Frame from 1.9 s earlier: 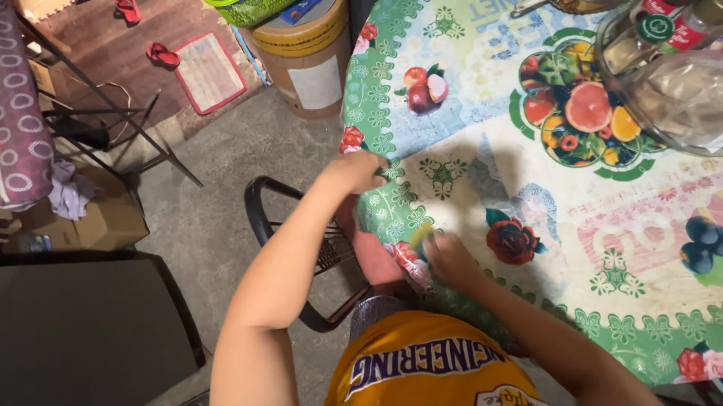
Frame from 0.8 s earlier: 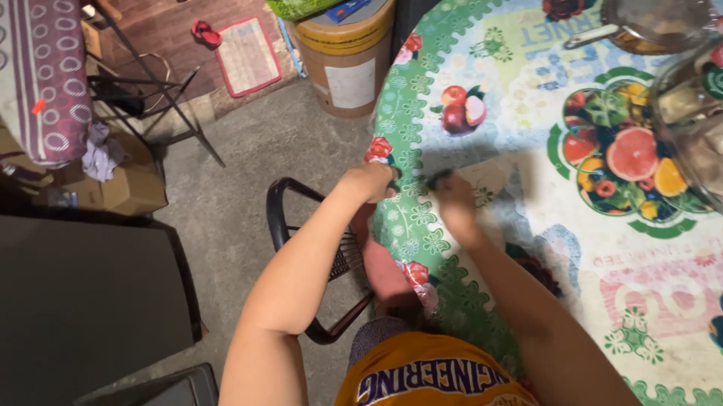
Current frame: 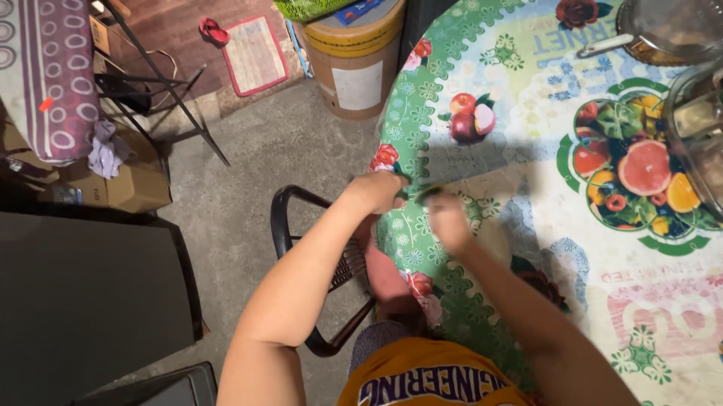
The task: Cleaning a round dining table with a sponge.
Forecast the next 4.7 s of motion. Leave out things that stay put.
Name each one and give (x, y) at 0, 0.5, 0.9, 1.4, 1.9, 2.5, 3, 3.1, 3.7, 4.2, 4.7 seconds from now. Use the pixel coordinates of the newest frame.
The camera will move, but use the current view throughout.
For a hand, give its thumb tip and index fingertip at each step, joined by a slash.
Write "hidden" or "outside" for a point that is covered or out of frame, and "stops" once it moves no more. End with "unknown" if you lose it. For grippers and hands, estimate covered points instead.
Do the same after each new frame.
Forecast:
yellow and green sponge: (429, 195) (419, 215) (435, 260) (385, 237) (528, 270) (493, 244) (449, 246) (469, 279) (454, 253) (478, 298) (496, 287)
left hand: (401, 207)/(405, 187) (396, 205)/(401, 183) (396, 202)/(399, 176) (395, 203)/(396, 180) (391, 211)/(394, 186) (393, 216)/(391, 200) (388, 225)/(392, 205) (391, 227)/(395, 208) (402, 231)/(410, 216) (460, 328)/(471, 306) (481, 300)/(492, 295)
right hand: (435, 206)/(433, 207) (423, 229)/(419, 222) (444, 272)/(439, 263) (390, 246)/(391, 245) (528, 281)/(534, 283) (498, 255)/(501, 254) (450, 261)/(450, 251) (475, 300)/(472, 286) (455, 262)/(456, 260) (482, 329)/(488, 313) (513, 326)/(520, 315)

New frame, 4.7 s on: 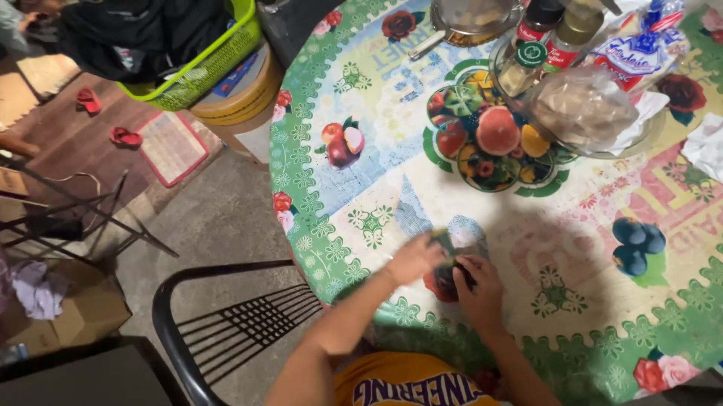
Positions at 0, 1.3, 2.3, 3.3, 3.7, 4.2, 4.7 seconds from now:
yellow and green sponge: (442, 242) (470, 257) (423, 206) (437, 198) (522, 254) (498, 227) (478, 166)
left hand: (434, 259)/(441, 251) (457, 274)/(461, 270) (413, 225)/(419, 219) (433, 212)/(440, 206) (510, 268)/(520, 265) (482, 233)/(492, 226) (468, 183)/(478, 178)
right hand: (457, 269)/(460, 257) (482, 285)/(489, 275) (495, 291)/(502, 282) (516, 287)/(526, 277) (524, 281)/(537, 269) (530, 287)/(546, 279) (531, 273)/(547, 263)

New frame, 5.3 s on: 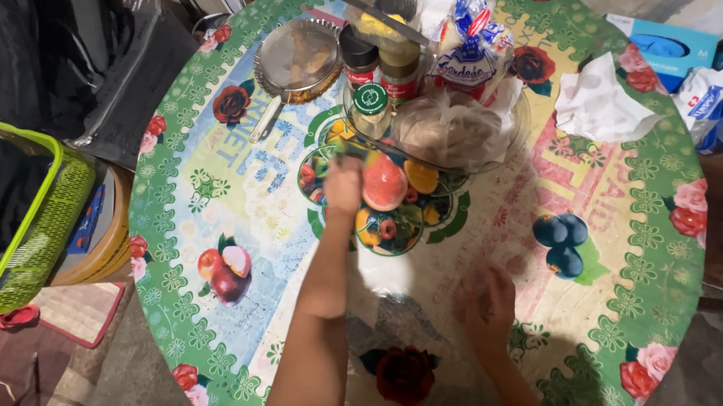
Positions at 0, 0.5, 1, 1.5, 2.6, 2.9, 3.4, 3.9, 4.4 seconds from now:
yellow and green sponge: (351, 153) (398, 224) (400, 295) (351, 274) (281, 327) (251, 398) (262, 331) (271, 326) (208, 331)
left hand: (358, 176)/(363, 166) (393, 231)/(404, 219) (393, 314)/(401, 301) (346, 298)/(352, 288) (286, 350)/(289, 343) outside/(205, 398) outside outside (34, 375)/(48, 361)
right hand: (470, 289)/(481, 269) (454, 286)/(467, 264) (418, 310)/(426, 288) (412, 336)/(420, 312) outside/(339, 402) outside/(265, 404) (272, 350)/(268, 330) (266, 335)/(273, 313) (201, 343)/(211, 319)

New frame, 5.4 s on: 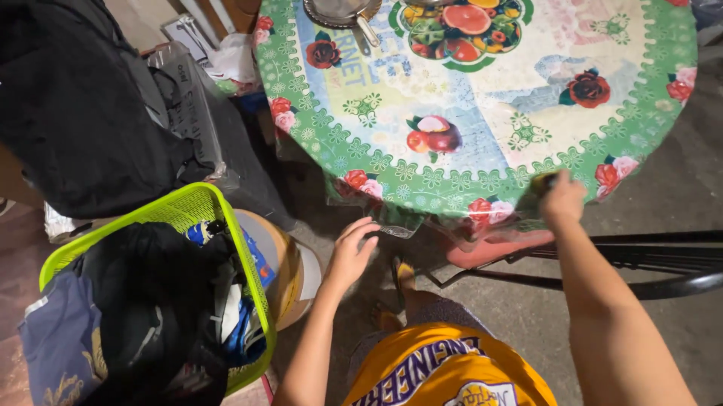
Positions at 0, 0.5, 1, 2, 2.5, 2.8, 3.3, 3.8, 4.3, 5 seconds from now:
yellow and green sponge: (546, 183) (424, 192) (426, 176) (516, 141) (390, 151) (522, 124) (418, 126) (414, 108) (547, 129) (529, 109)
left hand: (377, 240)/(378, 227) (399, 192)/(401, 178) (442, 130)/(444, 121) (396, 115)/(401, 109) (392, 114)/(397, 109) (381, 121)/(385, 116) (381, 113)/(386, 108) (375, 116)/(379, 111) (368, 121)/(372, 116) (381, 118)/(385, 114)
right hand: (544, 185)/(546, 181) (428, 203)/(417, 191) (423, 196)/(418, 180) (508, 152)/(509, 148) (390, 165)/(387, 155) (513, 127)/(523, 118) (419, 144)/(412, 130) (410, 124)/(407, 119) (536, 126)/(541, 128) (526, 110)/(528, 118)

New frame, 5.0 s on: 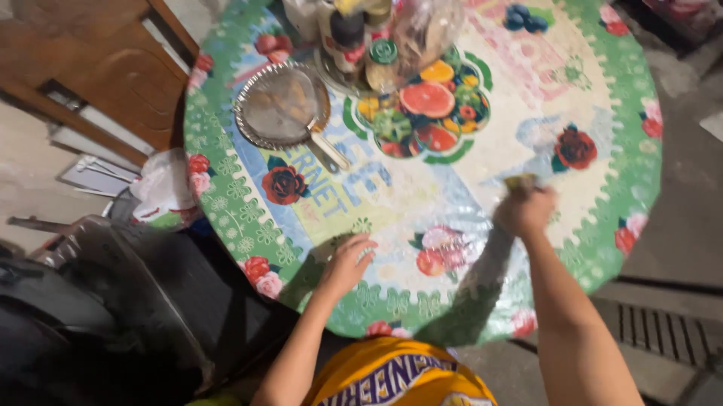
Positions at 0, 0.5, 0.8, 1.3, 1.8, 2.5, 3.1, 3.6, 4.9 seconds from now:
yellow and green sponge: (521, 184) (393, 220) (526, 146) (415, 169) (423, 125) (465, 106) (468, 85) (445, 76) (380, 198)
metal strainer with white handle: (280, 105) (280, 105) (280, 105) (308, 108) (301, 109) (295, 97) stops
left hand: (373, 254)/(375, 246) (385, 207)/(383, 197) (394, 199)/(394, 188) (389, 166)/(393, 154) (353, 173)/(350, 174) (392, 153)/(391, 145) (382, 151)/(384, 145) (381, 150)/(384, 144) (341, 179)/(341, 170)
right hand: (518, 186)/(522, 192) (392, 225)/(393, 224) (525, 152)/(529, 143) (423, 185)/(422, 185) (410, 147)/(413, 130) (455, 116)/(458, 115) (465, 82)/(465, 89) (443, 78)/(443, 76) (390, 217)/(374, 196)

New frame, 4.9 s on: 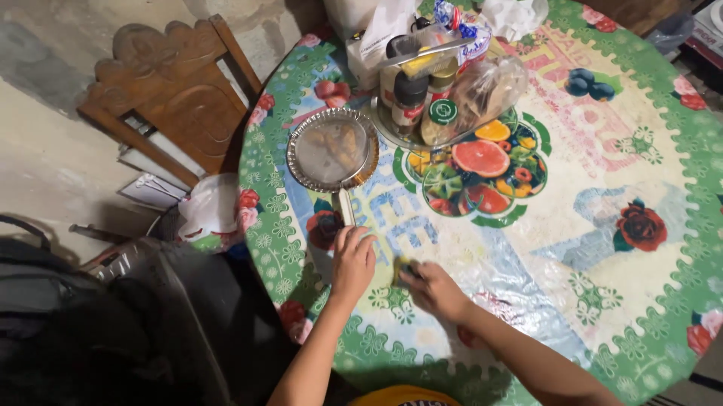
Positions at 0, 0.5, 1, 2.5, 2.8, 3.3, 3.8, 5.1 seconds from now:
yellow and green sponge: (407, 270) (398, 244) (462, 268) (433, 387) (596, 374) (404, 351) (520, 379) (550, 399)
left hand: (369, 246)/(371, 238) (384, 283)/(387, 277) (401, 297)/(405, 293) (421, 309)/(427, 306) (418, 307)/(424, 304) (428, 310)/(434, 307) (442, 307)/(448, 305) (446, 313)/(453, 311)
right hand: (414, 291)/(401, 268) (397, 261)/(398, 256) (467, 277)/(459, 285) (439, 392)/(432, 390) (587, 382)/(596, 368) (406, 372)/(405, 353) (539, 393)/(518, 367) outside/(547, 401)

